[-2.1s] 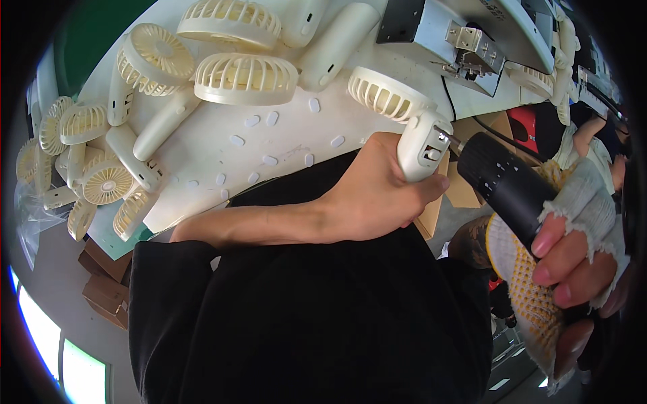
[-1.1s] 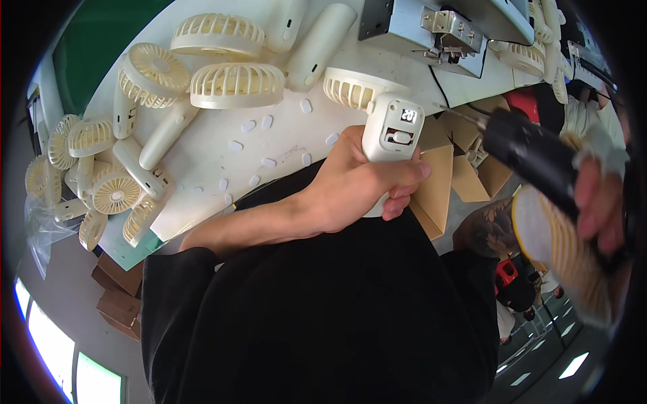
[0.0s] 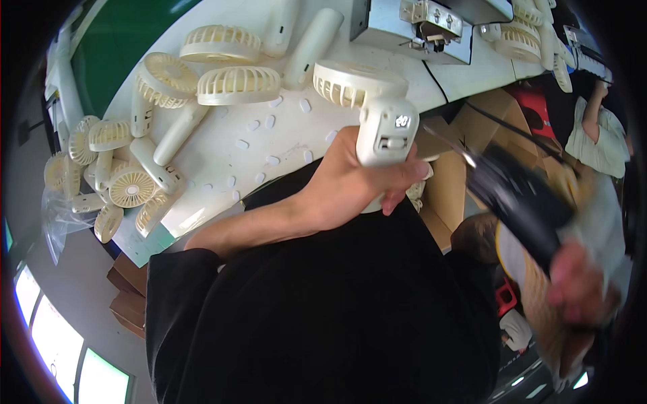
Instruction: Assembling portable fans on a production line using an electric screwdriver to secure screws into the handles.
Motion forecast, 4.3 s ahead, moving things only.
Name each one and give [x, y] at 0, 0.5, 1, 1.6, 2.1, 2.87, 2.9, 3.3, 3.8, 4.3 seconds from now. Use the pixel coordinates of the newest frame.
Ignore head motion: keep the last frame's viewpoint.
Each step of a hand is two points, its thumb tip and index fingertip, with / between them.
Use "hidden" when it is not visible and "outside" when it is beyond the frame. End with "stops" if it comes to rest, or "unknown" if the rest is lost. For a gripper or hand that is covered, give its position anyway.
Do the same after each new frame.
black electric screwdriver: [528, 207] [439, 103] [440, 99] [446, 131] [439, 90] [441, 107] [435, 123] [466, 201] [551, 161] [520, 62]
cream portable fan: [379, 111] outside outside outside outside outside outside outside hidden hidden
cream portable fan: hidden hidden hidden hidden hidden hidden outside [361, 154] [360, 116] [373, 109]
left hand: [423, 176]/[407, 181] [353, 34]/[343, 3] unknown
right hand: [565, 339]/[560, 317] [405, 113]/[430, 81] [406, 111]/[431, 86] [408, 129]/[427, 114] [410, 105]/[424, 79] [396, 143]/[408, 61] [394, 164]/[402, 71] [414, 254]/[400, 210] [601, 202]/[606, 150] unknown

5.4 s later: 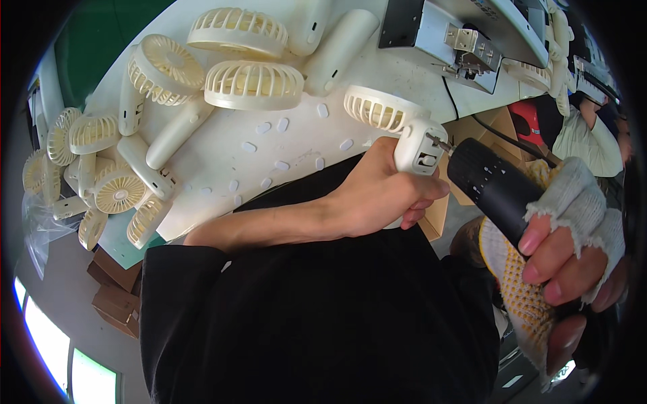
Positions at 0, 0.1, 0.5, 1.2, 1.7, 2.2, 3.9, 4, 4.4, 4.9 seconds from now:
black electric screwdriver: [508, 192] [504, 187] [552, 112] [517, 200] [511, 202] [530, 172] [450, 152] [445, 130] [460, 193] [474, 231]
cream portable fan: [406, 133] [402, 135] [398, 142] [395, 141] [401, 141] [380, 159] hidden hidden hidden hidden
cream portable fan: hidden hidden hidden hidden hidden hidden hidden hidden outside [429, 176]
left hand: [441, 187]/[427, 187] [437, 187]/[423, 189] [435, 193]/[422, 191] [437, 190]/[417, 190] [437, 190]/[425, 187] [390, 232]/[393, 222] unknown
right hand: [564, 348]/[599, 290] [576, 337]/[606, 280] unknown

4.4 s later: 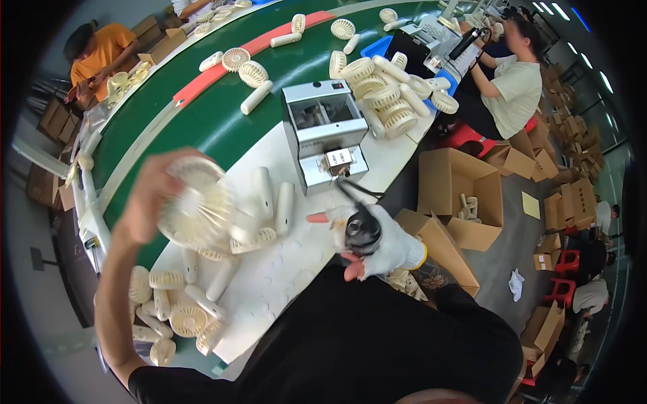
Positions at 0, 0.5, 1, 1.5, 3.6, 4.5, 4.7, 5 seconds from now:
black electric screwdriver: [362, 232] [407, 245] [399, 170] [376, 170] [400, 200] [380, 209] [386, 215] [450, 230]
cream portable fan: [202, 207] [337, 237] [322, 239] [332, 232] [325, 236] [332, 233] [335, 234] [323, 239]
left hand: [167, 181]/[193, 169] [278, 255]/[342, 227] [348, 249]/[352, 246] [367, 240]/[360, 246] [356, 249]/[349, 250] [362, 248]/[356, 248] [367, 249]/[362, 248] [371, 275]/[366, 261]
right hand: [352, 273]/[332, 238] [376, 289]/[362, 255] [434, 148]/[422, 132] [418, 126]/[400, 113] [459, 165]/[446, 168] [435, 206]/[432, 201] [462, 250]/[444, 226] [496, 212]/[472, 231]

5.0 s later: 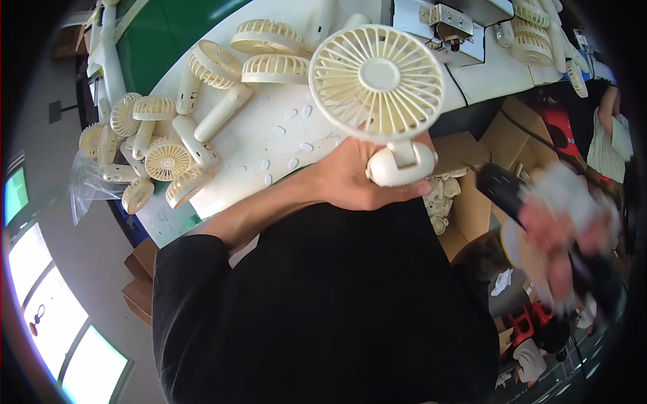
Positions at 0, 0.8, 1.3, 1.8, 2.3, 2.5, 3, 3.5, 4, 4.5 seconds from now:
black electric screwdriver: [541, 222] [460, 115] [477, 121] [472, 162] [528, 92] [516, 140] [452, 140] [536, 62] [509, 85] [501, 136]
cream portable fan: [384, 111] outside outside outside outside outside hidden hidden hidden hidden
cream portable fan: hidden hidden hidden hidden hidden [473, 95] [393, 122] [374, 125] [405, 125] [417, 122]
left hand: [419, 196]/[426, 175] outside outside/[93, 11] outside unknown
right hand: [590, 261]/[560, 252] [427, 118]/[450, 95] [439, 137]/[453, 117] [445, 162]/[468, 153] [524, 116]/[464, 45] [497, 207]/[430, 119] [411, 173]/[438, 132] unknown

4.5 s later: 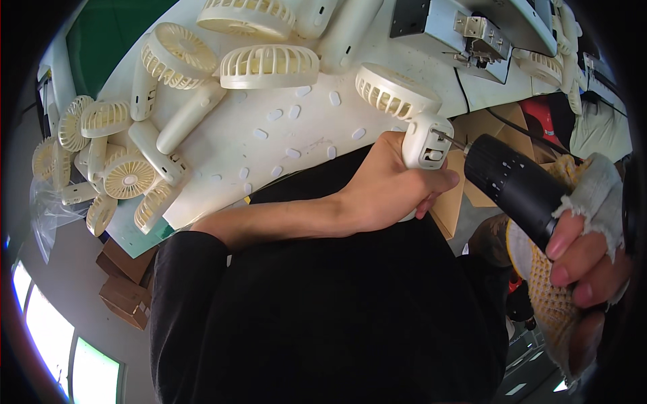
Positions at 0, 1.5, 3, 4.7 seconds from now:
black electric screwdriver: [524, 192] [546, 153] [537, 200] [518, 221]
cream portable fan: [417, 123] [398, 116] [390, 108] [407, 126]
left hand: [452, 175]/[436, 186] [442, 165]/[433, 173] [406, 221]/[428, 197] [442, 197]/[431, 200]
right hand: [573, 337]/[589, 297] [608, 279]/[607, 245] [514, 182]/[515, 163] [550, 367]/[558, 335]

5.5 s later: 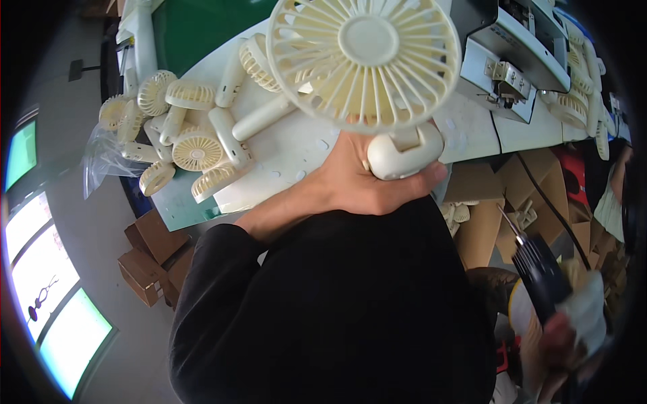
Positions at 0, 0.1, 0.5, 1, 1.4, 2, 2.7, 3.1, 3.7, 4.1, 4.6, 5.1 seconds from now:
black electric screwdriver: [546, 283] [555, 240] [488, 150] [569, 182] [539, 158] [547, 200] [534, 185] [550, 294] [487, 132] [498, 149] [489, 146] [535, 184]
cream portable fan: [374, 76] [365, 87] [332, 24] [451, 199] [426, 181] [434, 151] [444, 150] [417, 147] outside outside stops
left hand: [434, 172]/[426, 165] [424, 174]/[415, 168] [425, 124]/[418, 117] [424, 273]/[425, 262] [449, 244]/[441, 240] [467, 175]/[458, 183] [472, 174]/[461, 185] [458, 216]/[456, 206] outside outside outside [354, 235]/[375, 218]
right hand: [581, 341]/[582, 312] [556, 265]/[552, 239] [456, 153]/[482, 124] [573, 197]/[489, 146] [582, 136]/[526, 112] unknown

